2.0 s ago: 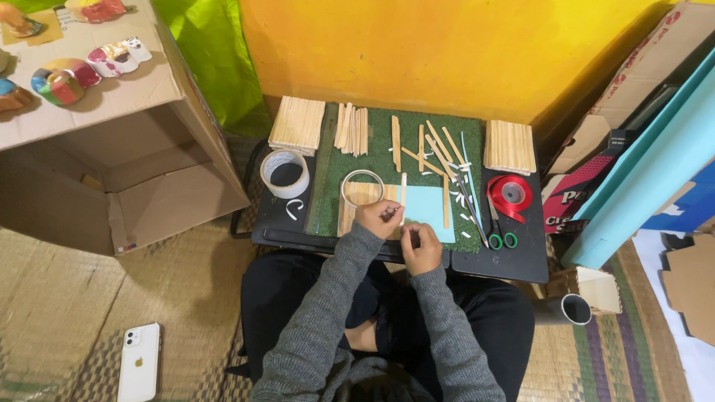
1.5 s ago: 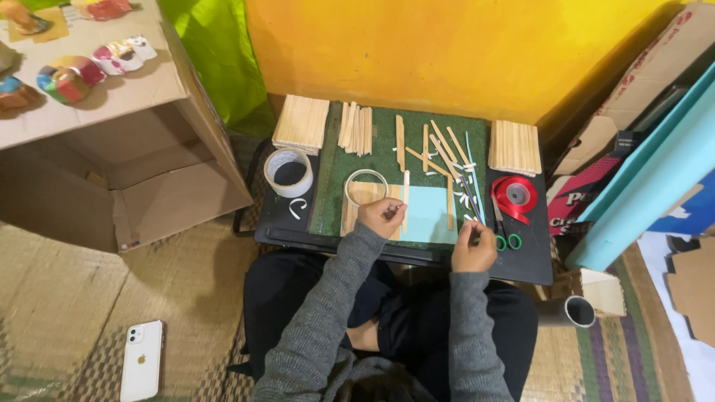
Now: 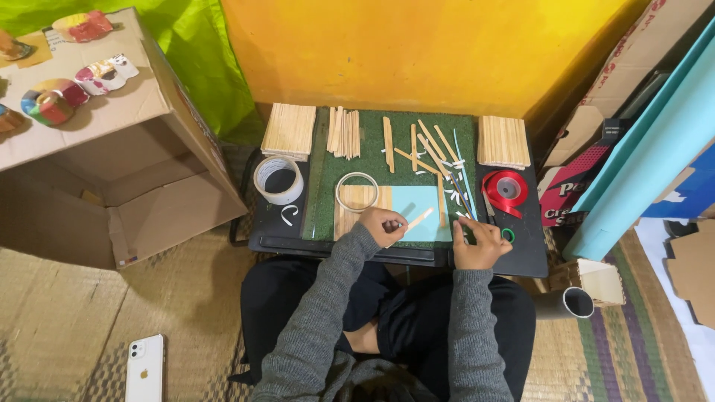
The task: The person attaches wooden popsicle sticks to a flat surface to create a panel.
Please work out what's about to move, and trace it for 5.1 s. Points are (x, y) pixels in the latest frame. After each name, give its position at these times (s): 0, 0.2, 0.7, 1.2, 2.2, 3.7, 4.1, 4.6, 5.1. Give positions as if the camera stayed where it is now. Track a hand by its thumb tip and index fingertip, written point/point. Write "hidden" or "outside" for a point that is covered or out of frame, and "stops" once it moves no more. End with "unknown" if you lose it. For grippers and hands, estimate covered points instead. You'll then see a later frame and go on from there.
wooden popsicle stick with tape: (413, 224) (414, 227) (418, 211) (395, 210) stops
left hand: (402, 228)/(405, 228) (401, 227)/(406, 228) (403, 223)/(401, 201) (402, 221)/(401, 232) stops
right hand: (456, 222)/(459, 218) (459, 222)/(450, 219) (436, 229)/(440, 224) (410, 233)/(413, 231) stops

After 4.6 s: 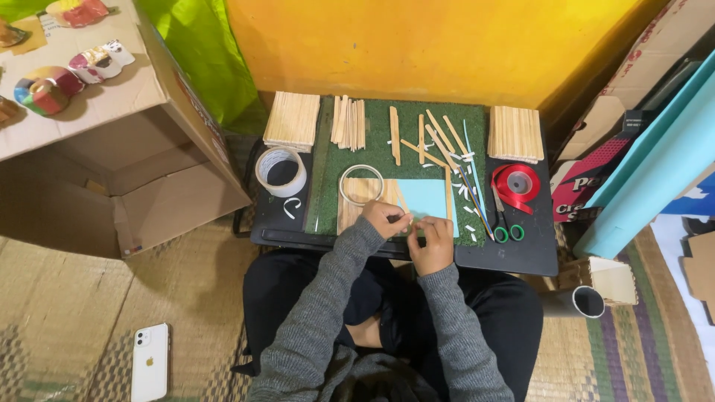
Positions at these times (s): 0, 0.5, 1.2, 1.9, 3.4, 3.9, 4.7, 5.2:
left hand: (409, 214)/(405, 228) (408, 211)/(404, 227) (406, 212)/(404, 226) (408, 211)/(405, 226) (409, 206)/(397, 206) (412, 213)/(410, 221) stops
right hand: (416, 226)/(416, 229) (419, 228)/(418, 229) (420, 225)/(420, 227) (416, 225)/(417, 226) (424, 220)/(425, 220) (419, 221)/(424, 221) (425, 219)/(426, 218) (416, 226)/(419, 220)

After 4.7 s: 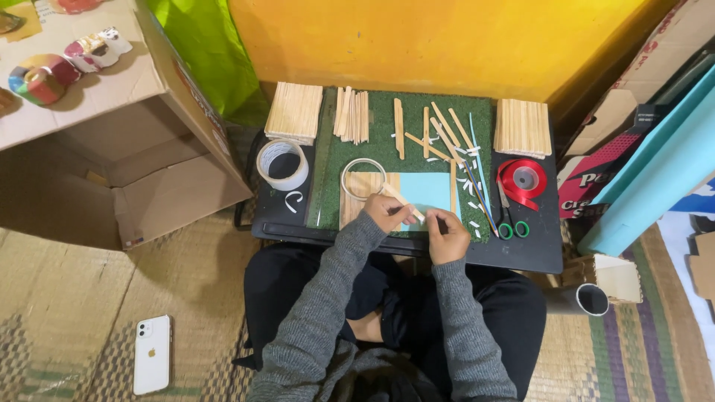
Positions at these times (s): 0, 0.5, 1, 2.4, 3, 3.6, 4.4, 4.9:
right hand: (429, 214)/(430, 213) (420, 221)/(423, 215) (422, 220)/(424, 213) (428, 217)/(428, 220) (439, 217)/(438, 219) (463, 219)/(468, 221) (419, 212)/(420, 213) (438, 218)/(447, 220)

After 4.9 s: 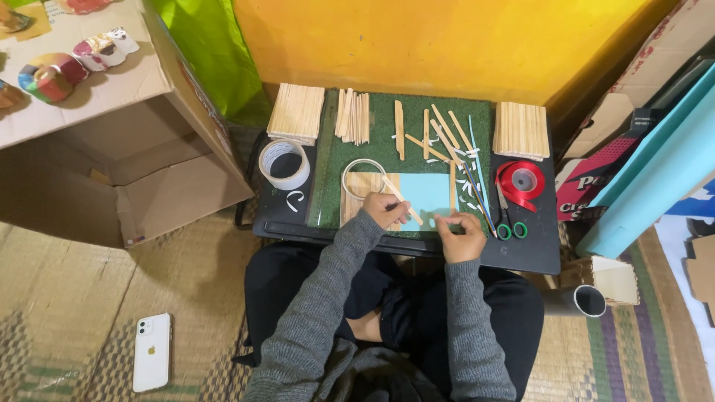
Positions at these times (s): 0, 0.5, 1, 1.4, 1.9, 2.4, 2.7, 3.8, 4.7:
wooden popsicle stick with tape: (402, 201) (403, 204) (418, 193) (412, 193) (409, 198) (408, 200) stops
left hand: (405, 206)/(405, 220) (407, 209)/(397, 221) (387, 186)/(390, 196) (389, 186)/(391, 172) (395, 190)/(392, 174) stops
right hand: (437, 219)/(445, 221) (410, 211)/(415, 206) (423, 188)/(421, 185) (414, 191)/(418, 187) (413, 195)/(416, 190) (412, 197)/(413, 193) (411, 197)/(412, 194) stops

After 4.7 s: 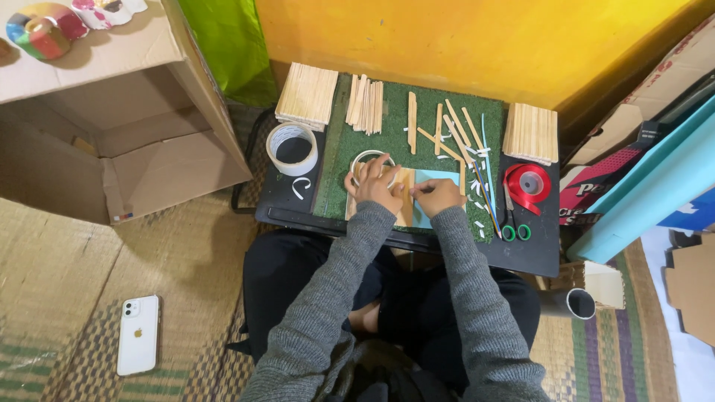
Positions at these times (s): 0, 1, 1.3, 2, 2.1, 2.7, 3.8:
right hand: (415, 192)/(413, 191) (411, 191)/(406, 175) (405, 198)/(405, 175) (409, 215)/(405, 172) (403, 220)/(406, 174) (402, 223)/(407, 179) (455, 205)/(464, 198)

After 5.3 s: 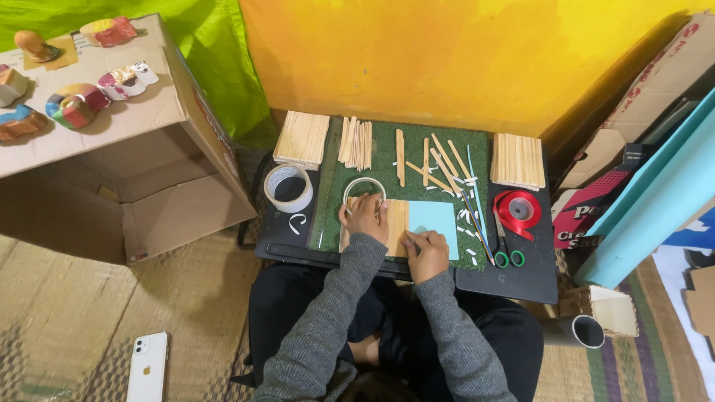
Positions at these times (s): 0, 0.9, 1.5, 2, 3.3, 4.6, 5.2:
thin white tape roll: (364, 198) (364, 198) (363, 198) (354, 194) (312, 205) (309, 212) (309, 212)
blue sheet with popsicle stick panel: (399, 229) (399, 229) (399, 229) (399, 229) (399, 229) (401, 226) (405, 213)
left hand: (387, 201)/(381, 197) (388, 201)/(383, 202) (387, 200)/(383, 202) (364, 198)/(370, 194) (292, 209)/(310, 203) (357, 232)/(344, 220) (357, 214)/(347, 208)
right hand: (406, 241)/(409, 234) (408, 240)/(407, 233) (409, 240)/(406, 231) (408, 241)/(406, 234) (414, 239)/(406, 232) (420, 232)/(440, 220) (442, 220)/(462, 204)

